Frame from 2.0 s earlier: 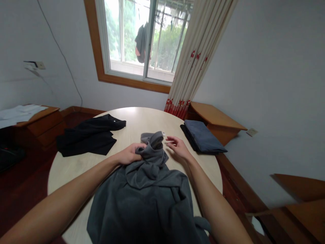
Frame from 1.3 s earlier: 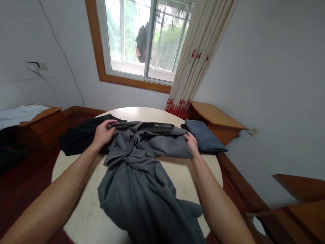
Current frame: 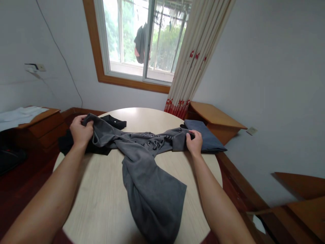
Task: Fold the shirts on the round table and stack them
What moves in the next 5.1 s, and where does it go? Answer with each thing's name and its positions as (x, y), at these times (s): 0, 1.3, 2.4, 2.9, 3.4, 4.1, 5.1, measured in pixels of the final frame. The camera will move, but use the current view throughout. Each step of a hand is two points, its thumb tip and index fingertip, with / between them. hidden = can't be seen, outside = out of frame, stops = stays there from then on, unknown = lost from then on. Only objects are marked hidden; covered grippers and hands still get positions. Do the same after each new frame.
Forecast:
gray printed T-shirt: (143, 166) (136, 181) (141, 179) (148, 174) (152, 140) (154, 142) (160, 147)
left hand: (114, 125)/(113, 120) (138, 150)/(140, 150) (103, 126)/(104, 125) (111, 123)/(110, 123) (131, 97)/(125, 89) (147, 157)/(158, 150) (72, 113)/(89, 121)
right hand: (189, 135)/(188, 132) (173, 141)/(174, 139) (186, 138)/(185, 134) unknown

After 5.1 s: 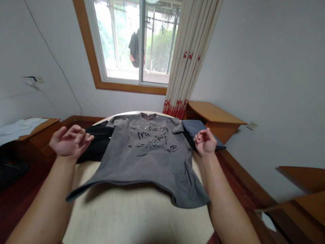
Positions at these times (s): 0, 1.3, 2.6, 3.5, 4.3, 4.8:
gray printed T-shirt: (148, 150) (146, 157) (147, 161) (147, 161) (147, 163) (148, 167)
left hand: (65, 123)/(84, 129) (135, 155)/(134, 145) (125, 161)/(125, 152) (149, 175)/(150, 162) (93, 174)/(94, 165) (89, 193)/(89, 184)
right hand: (208, 127)/(202, 133) (166, 148)/(166, 142) (174, 157)/(174, 152) (154, 168)/(155, 157) (198, 169)/(199, 163) (205, 177)/(208, 178)

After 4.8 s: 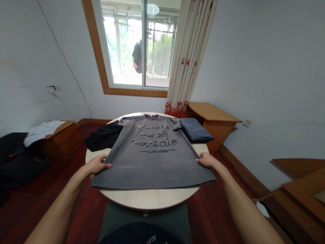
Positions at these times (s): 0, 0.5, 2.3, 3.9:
gray printed T-shirt: (152, 147) (152, 156) (154, 148) (154, 159)
left hand: (114, 166)/(112, 162) (114, 146)/(107, 151) (109, 111)/(108, 111) (107, 125)/(103, 126)
right hand: (196, 160)/(199, 161) (193, 157)/(197, 159) (197, 118)/(201, 119) (155, 135)/(154, 134)

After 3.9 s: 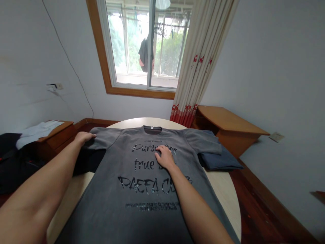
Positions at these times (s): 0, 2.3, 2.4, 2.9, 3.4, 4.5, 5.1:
left hand: (96, 135)/(91, 136) (124, 126)/(121, 128) (123, 127)/(120, 128) (131, 137)/(128, 132) stops
right hand: (156, 153)/(155, 150) (157, 153)/(155, 152) (157, 153)/(156, 152) (157, 153)/(155, 152) (158, 150)/(157, 148) (185, 138)/(183, 133) (176, 153)/(177, 147)

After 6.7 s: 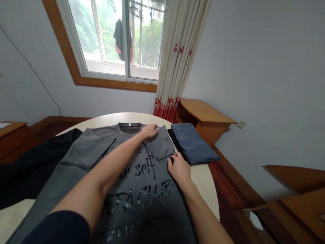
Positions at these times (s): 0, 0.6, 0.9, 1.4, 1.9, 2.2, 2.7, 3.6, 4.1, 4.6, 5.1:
gray printed T-shirt: (129, 197) (131, 191) (132, 192) (129, 193) (129, 193) (129, 193) (124, 192) (129, 214) (136, 196) (139, 188) (139, 188)
left hand: (159, 130)/(158, 127) (166, 126)/(167, 125) (166, 129)/(168, 126) (168, 135)/(164, 129) (131, 176)/(134, 162) (98, 194)/(105, 178) (40, 221)/(35, 211) outside (100, 132)/(95, 138) (112, 138)/(106, 140) (114, 133)/(115, 133)
right hand: (169, 159)/(169, 160) (167, 157)/(169, 158) (171, 154)/(169, 152) (156, 161)/(159, 151) (157, 160)/(158, 151) (158, 165)/(159, 156) (142, 182)/(143, 172) (109, 202)/(111, 191) (97, 231)/(92, 224) outside outside

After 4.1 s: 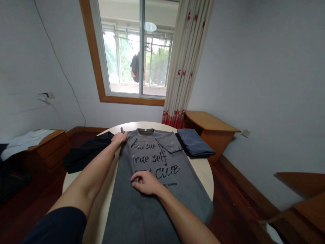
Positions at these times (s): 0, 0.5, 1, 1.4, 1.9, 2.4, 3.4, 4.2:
gray printed T-shirt: (153, 178) (153, 178) (154, 177) (155, 179) (153, 173) (149, 165) (148, 166) (148, 169)
left hand: (129, 132)/(124, 137) (134, 138)/(129, 139) (137, 134)/(136, 134) (138, 139)/(135, 135) (136, 135)/(133, 131) (132, 131)/(131, 130) (130, 218)/(134, 188) (96, 220)/(111, 213)
right hand: (133, 185)/(130, 182) (131, 187)/(129, 186) (131, 185)/(130, 185) (137, 188)/(133, 188) (141, 175)/(137, 175) (143, 169)/(138, 167) (130, 189)/(130, 179) (123, 201)/(124, 197)

